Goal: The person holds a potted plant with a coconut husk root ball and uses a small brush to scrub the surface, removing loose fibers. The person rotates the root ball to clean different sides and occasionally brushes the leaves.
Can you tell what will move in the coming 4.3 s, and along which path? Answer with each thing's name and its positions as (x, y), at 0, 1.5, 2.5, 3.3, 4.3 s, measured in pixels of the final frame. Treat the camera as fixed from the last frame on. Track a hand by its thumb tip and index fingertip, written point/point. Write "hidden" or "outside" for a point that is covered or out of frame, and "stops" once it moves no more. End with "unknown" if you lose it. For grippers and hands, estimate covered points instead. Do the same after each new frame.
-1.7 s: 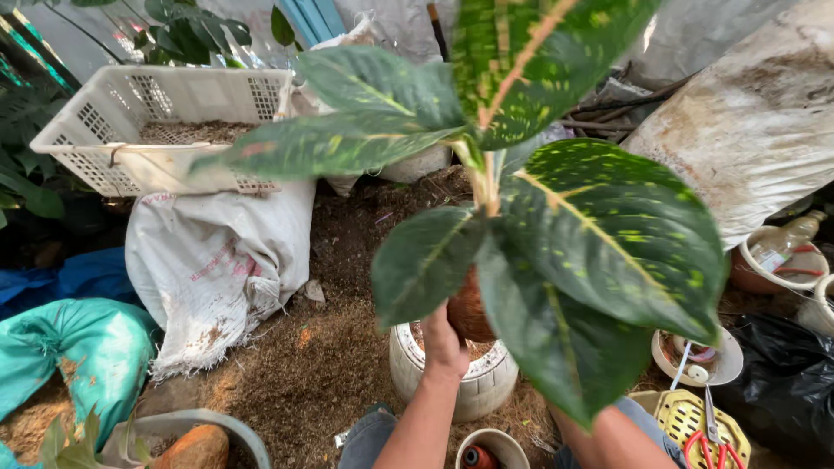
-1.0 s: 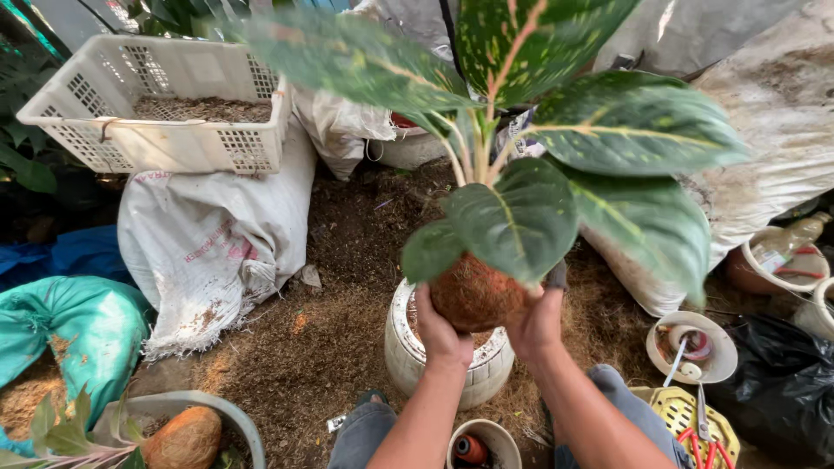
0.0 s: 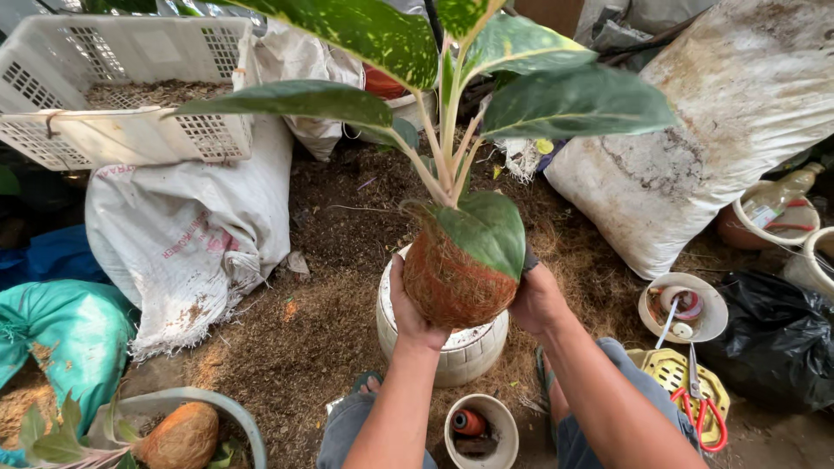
leafy plant with coconut husk root ball: (459, 261) (479, 247) (492, 254) (503, 276) (487, 261)
small black scrubbing pad: (528, 258) (546, 244) (550, 238) (560, 241) (560, 245)
left hand: (396, 259)/(438, 240) (389, 278)/(424, 252) (403, 273)/(442, 255) (412, 266)/(461, 255) (417, 278)/(444, 250)
right hand: (525, 247)/(492, 238) (551, 239)/(506, 225) (554, 236)/(510, 230) (562, 230)/(522, 234) (566, 237)/(503, 232)

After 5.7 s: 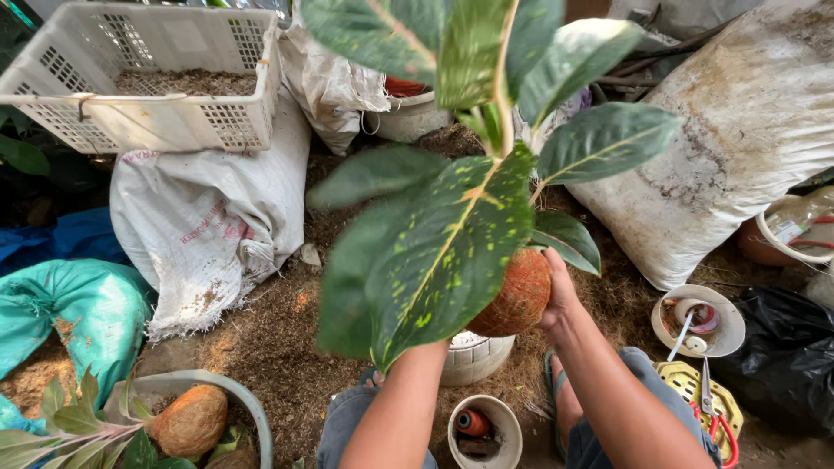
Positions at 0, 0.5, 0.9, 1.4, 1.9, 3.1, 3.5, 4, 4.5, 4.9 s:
leafy plant with coconut husk root ball: (498, 271) (483, 254) (491, 252) (480, 256) (489, 271) (474, 251) (477, 265) (444, 258) (426, 257) (412, 253)
small black scrubbing pad: hidden hidden (547, 230) (537, 264) hidden hidden (499, 247) (444, 258) (440, 284) (439, 273)
left hand: (430, 245)/(467, 233) (434, 264)/(473, 247) (414, 261)/(473, 237) (420, 258)/(464, 234) (421, 258)/(464, 236) (390, 274)/(445, 239) (390, 276)/(453, 240) (373, 283)/(425, 233) (361, 280)/(412, 232) (355, 281)/(394, 234)
right hand: (549, 244)/(510, 247) (547, 227)/(513, 227) (525, 238)/(509, 219) (510, 250)/(517, 203) (522, 256)/(522, 251) (507, 231)/(502, 223) (496, 252)/(492, 238) (429, 266)/(446, 228) (418, 288)/(418, 217) (444, 276)/(443, 251)

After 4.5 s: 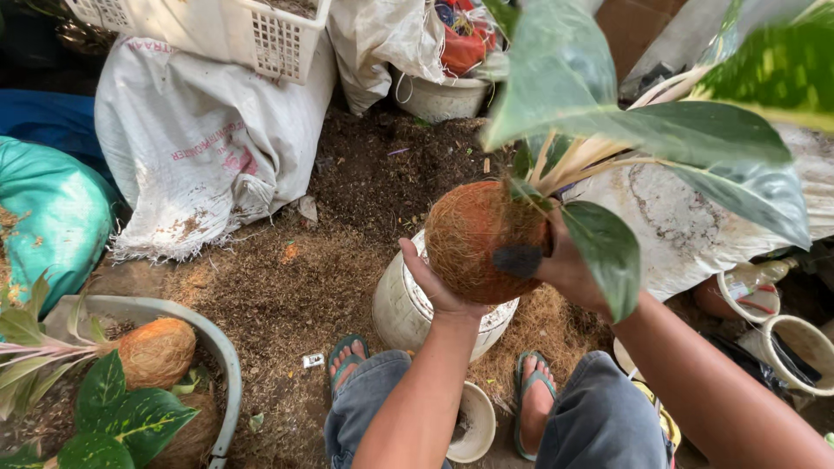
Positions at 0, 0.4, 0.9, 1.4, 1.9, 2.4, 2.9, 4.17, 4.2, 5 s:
leafy plant with coconut husk root ball: (490, 234) (470, 227) (464, 207) (326, 221) (276, 214) (282, 217) (307, 198) (507, 236) (503, 236) (452, 245)
small black scrubbing pad: (517, 261) (506, 253) (543, 251) (457, 401) (455, 396) (453, 391) (451, 386) hidden hidden hidden
left hand: (401, 242)/(464, 208) (394, 241)/(444, 205) (386, 235)/(423, 197) (273, 214)/(303, 183) (226, 216)/(275, 187) (264, 228)/(294, 201) (278, 208)/(313, 180) (435, 228)/(478, 196) (431, 231)/(477, 199) (395, 256)/(433, 218)
right hand: (497, 259)/(508, 191) (515, 255)/(510, 232) (560, 265)/(535, 250) (456, 401)/(460, 404) (418, 419)/(432, 429) (418, 414)/(427, 428) (447, 399)/(452, 393) (542, 271)/(562, 175) (527, 265)/(545, 181) (454, 276)/(484, 235)

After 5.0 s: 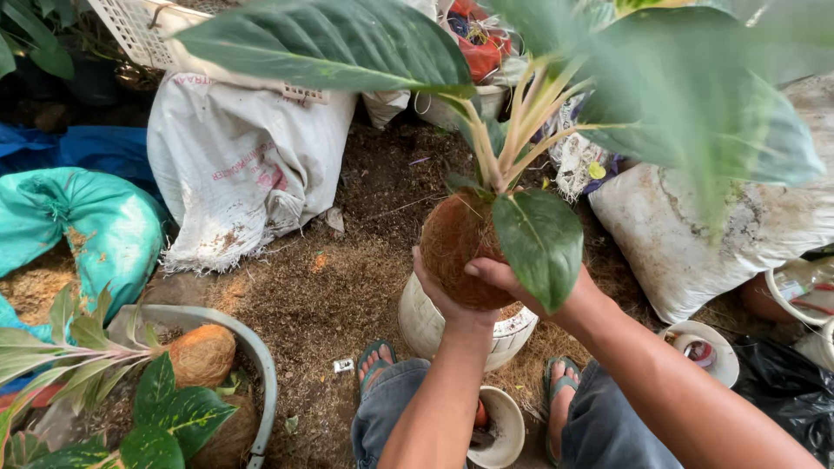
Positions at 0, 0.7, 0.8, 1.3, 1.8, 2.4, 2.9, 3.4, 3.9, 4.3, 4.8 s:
leafy plant with coconut husk root ball: (472, 238) (466, 234) (473, 234) (523, 233) (559, 245) (539, 247) (546, 254) (556, 254) (553, 261) (542, 250) (558, 257)
left hand: (418, 252)/(453, 214) (417, 246)/(445, 208) (418, 247)/(447, 210) (443, 241)/(487, 223) (482, 239)/(514, 227) (482, 251)/(509, 231) (489, 238)/(520, 232) (509, 255)/(517, 231) (501, 231)/(540, 231) (482, 250)/(511, 234) (479, 249)/(511, 237)
right hand: (474, 267)/(502, 227) (489, 264)/(516, 200) (521, 237)/(535, 192) (588, 216)/(561, 203) (588, 232)/(565, 224) (603, 243)/(559, 227) (606, 244)/(564, 228) (612, 256)/(565, 237) (620, 246)/(567, 236) (623, 249)/(563, 237) (621, 249)/(579, 236)

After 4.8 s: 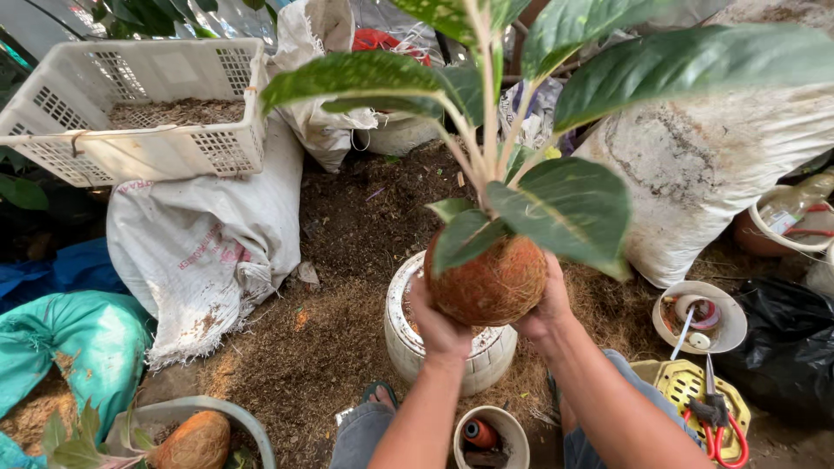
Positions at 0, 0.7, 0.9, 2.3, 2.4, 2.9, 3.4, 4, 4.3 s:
leafy plant with coconut husk root ball: (486, 261) (490, 257) (500, 255) (465, 272) (465, 271) (472, 257) (482, 244) (478, 250) (471, 272)
left hand: (405, 277)/(442, 252) (409, 275)/(459, 243) (418, 268)/(472, 242) (394, 264)/(436, 238) (396, 266)/(434, 239) (423, 270)/(452, 248) (420, 268)/(446, 250) (409, 276)/(442, 252) (403, 267)/(455, 242)
right hand: (541, 237)/(502, 234) (540, 231)/(507, 227) (544, 216)/(512, 217) (543, 250)/(497, 247) (541, 254)/(497, 243) (523, 249)/(479, 245) (536, 232)/(493, 232) (533, 236)/(499, 239) (534, 222)/(511, 228)

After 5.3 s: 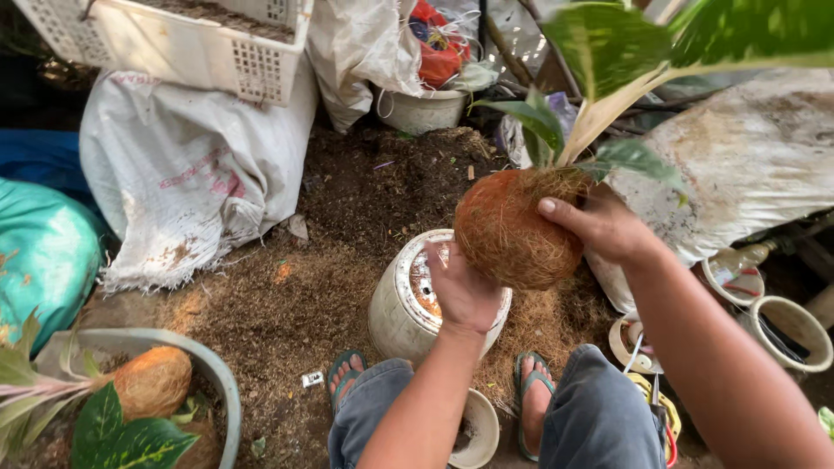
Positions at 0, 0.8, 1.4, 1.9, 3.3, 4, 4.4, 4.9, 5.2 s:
leafy plant with coconut husk root ball: (524, 219) (522, 223) (507, 237) (495, 240) (514, 244) (548, 245) (566, 275) (454, 258) (450, 254)
left hand: (429, 242)/(477, 215) (430, 242)/(488, 215) (436, 237)/(484, 216) (428, 233)/(461, 210) (444, 229)/(461, 210) (499, 255)/(457, 231) (539, 242)/(527, 224) (373, 248)/(440, 217) (376, 237)/(433, 205)
right hand: (542, 209)/(530, 188) (530, 226)/(521, 177) (505, 258)/(519, 205) (538, 226)/(521, 189) (568, 227)/(536, 219) (602, 249)/(572, 228) (650, 320)/(634, 263) (495, 344)/(473, 339) (520, 318)/(506, 303)

